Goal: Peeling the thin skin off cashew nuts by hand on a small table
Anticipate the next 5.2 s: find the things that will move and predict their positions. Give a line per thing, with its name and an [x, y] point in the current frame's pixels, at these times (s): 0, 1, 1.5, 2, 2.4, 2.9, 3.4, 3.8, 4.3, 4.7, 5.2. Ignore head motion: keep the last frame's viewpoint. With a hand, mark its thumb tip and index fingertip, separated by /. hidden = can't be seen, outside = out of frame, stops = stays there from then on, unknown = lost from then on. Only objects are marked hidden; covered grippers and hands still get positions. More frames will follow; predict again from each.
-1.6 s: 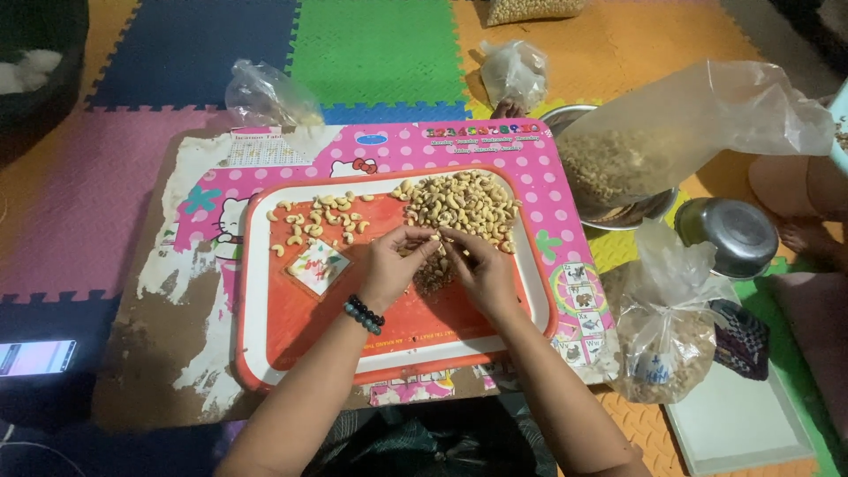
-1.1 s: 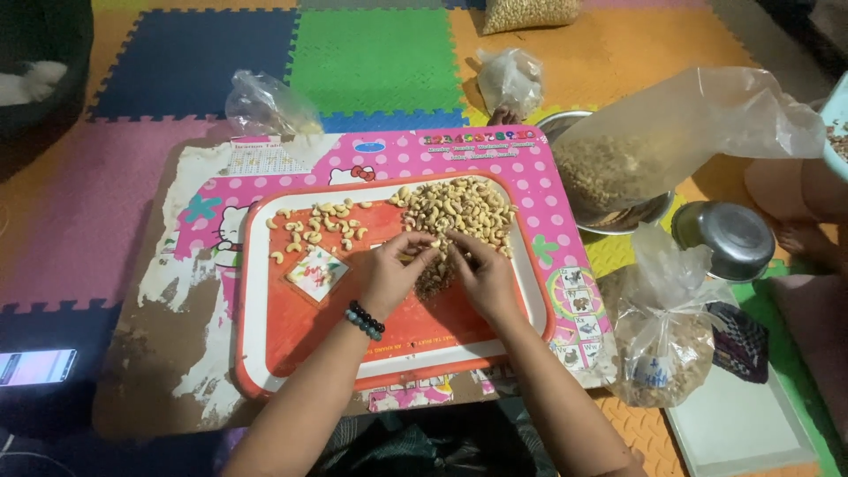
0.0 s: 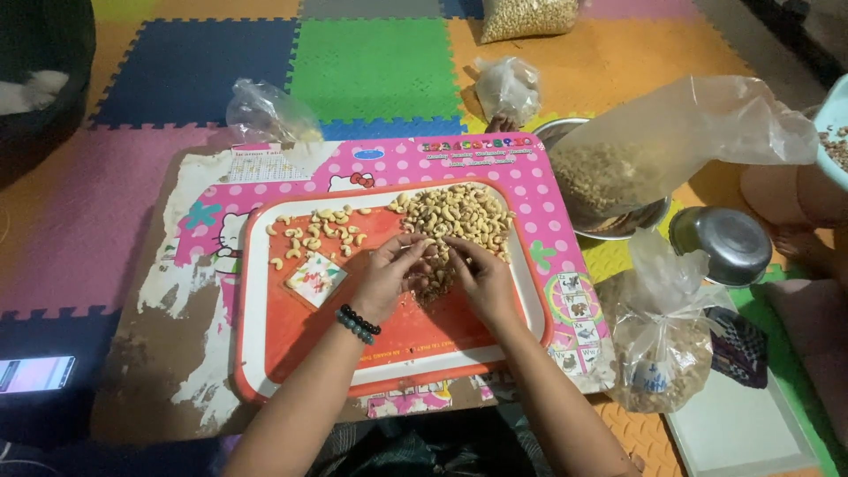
left hand: [423, 241]/[426, 240] [431, 252]/[431, 252] [363, 239]/[359, 236] [415, 250]/[413, 237] [426, 259]/[428, 247] [427, 256]/[427, 248] [429, 256]/[427, 249] [435, 260]/[429, 248] [437, 261]/[429, 247] [436, 258]/[431, 250] [425, 257]/[423, 242]
right hand: [452, 253]/[446, 239] [452, 259]/[443, 246] [453, 256]/[446, 239] [442, 259]/[436, 234] [435, 264]/[432, 241] [440, 261]/[435, 245] [438, 264]/[436, 241] [451, 261]/[441, 246] [448, 262]/[441, 244] [450, 261]/[440, 246] [442, 261]/[436, 245]

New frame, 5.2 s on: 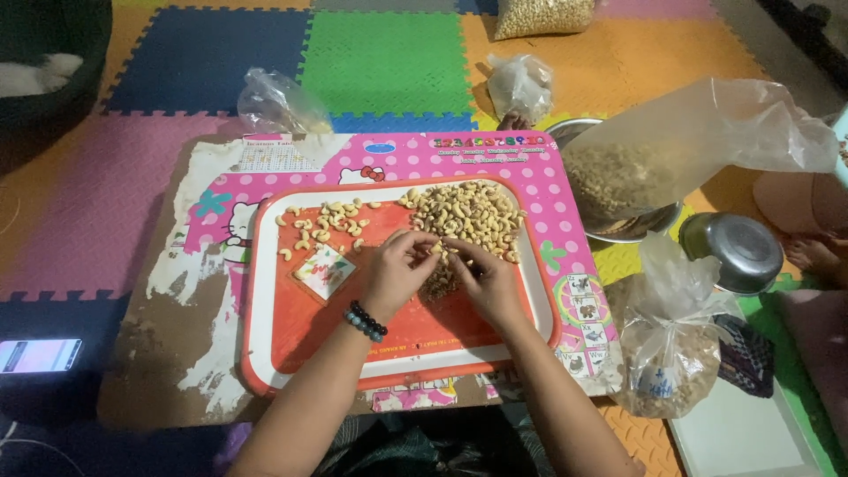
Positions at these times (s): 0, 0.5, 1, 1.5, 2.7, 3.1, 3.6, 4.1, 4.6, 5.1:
left hand: [434, 252]/[433, 237] [433, 252]/[429, 235] [411, 237]/[410, 221] [423, 242]/[429, 225] [441, 246]/[439, 243] [440, 246]/[438, 241] [436, 251]/[433, 238] [435, 249]/[433, 237] [435, 248]/[436, 242] [431, 247]/[431, 232]
right hand: [451, 256]/[445, 240] [456, 258]/[448, 242] [467, 253]/[460, 230] [450, 254]/[445, 235] [451, 257]/[447, 239] [450, 253]/[446, 236] [449, 254]/[444, 237] [447, 257]/[443, 235] [456, 258]/[449, 241] [454, 257]/[445, 244]

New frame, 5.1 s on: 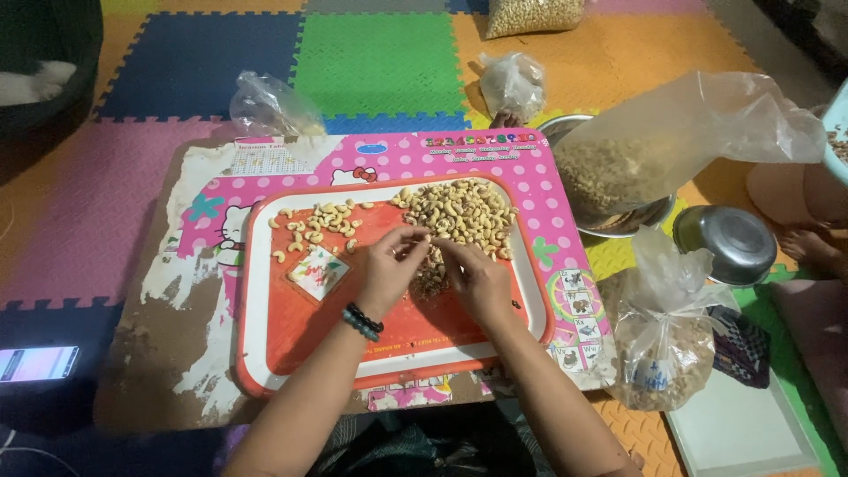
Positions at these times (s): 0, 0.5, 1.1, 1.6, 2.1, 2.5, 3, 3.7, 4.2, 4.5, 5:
left hand: [425, 247]/[424, 232] [427, 246]/[430, 235] [427, 245]/[431, 236] [426, 245]/[428, 240] [422, 242]/[426, 238] [339, 200]/[337, 193] [393, 210]/[399, 213] [432, 247]/[434, 240] [439, 248]/[444, 245] [434, 246]/[436, 238] [436, 252]/[437, 241]
right hand: [447, 256]/[438, 243] [439, 259]/[435, 238] [448, 254]/[440, 239] [446, 262]/[435, 241] [450, 253]/[443, 236] [461, 248]/[456, 228] [457, 247]/[452, 229] [445, 253]/[451, 238] [443, 257]/[447, 252] [445, 255]/[451, 238] [446, 252]/[447, 245]

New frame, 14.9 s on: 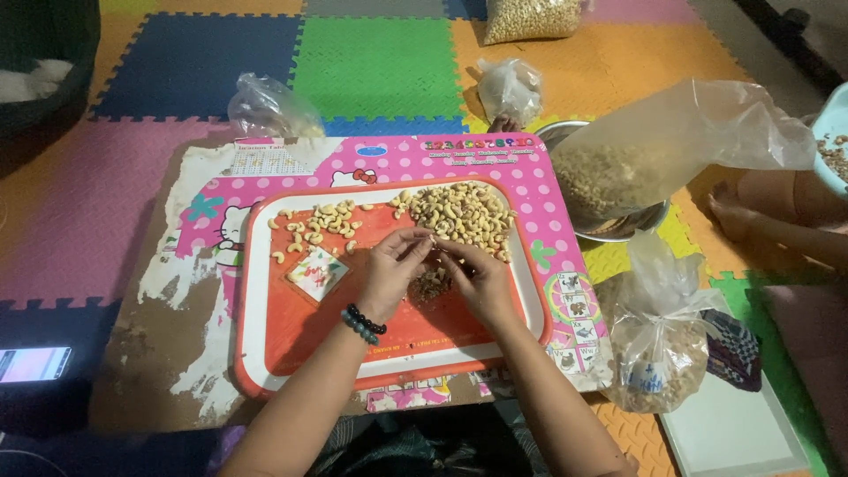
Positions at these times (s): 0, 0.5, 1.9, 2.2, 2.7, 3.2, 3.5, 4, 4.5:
small dark peeling knife: [462, 265] [463, 263] [464, 264] [468, 261] [464, 263] [466, 268] [479, 261] [483, 253] [476, 257]
left hand: [432, 241]/[430, 232] [432, 242]/[429, 236] [432, 244]/[432, 246] [437, 246]/[436, 244] [432, 244]/[432, 244] [435, 247]/[434, 248] [402, 223]/[396, 225] [425, 250]/[425, 240] [432, 248]/[430, 233]
right hand: [441, 258]/[437, 240] [441, 254]/[439, 238] [440, 258]/[440, 241] [443, 251]/[440, 238] [441, 256]/[439, 237] [449, 255]/[442, 241] [463, 248]/[457, 231] [468, 241]/[465, 223] [457, 246]/[453, 230]

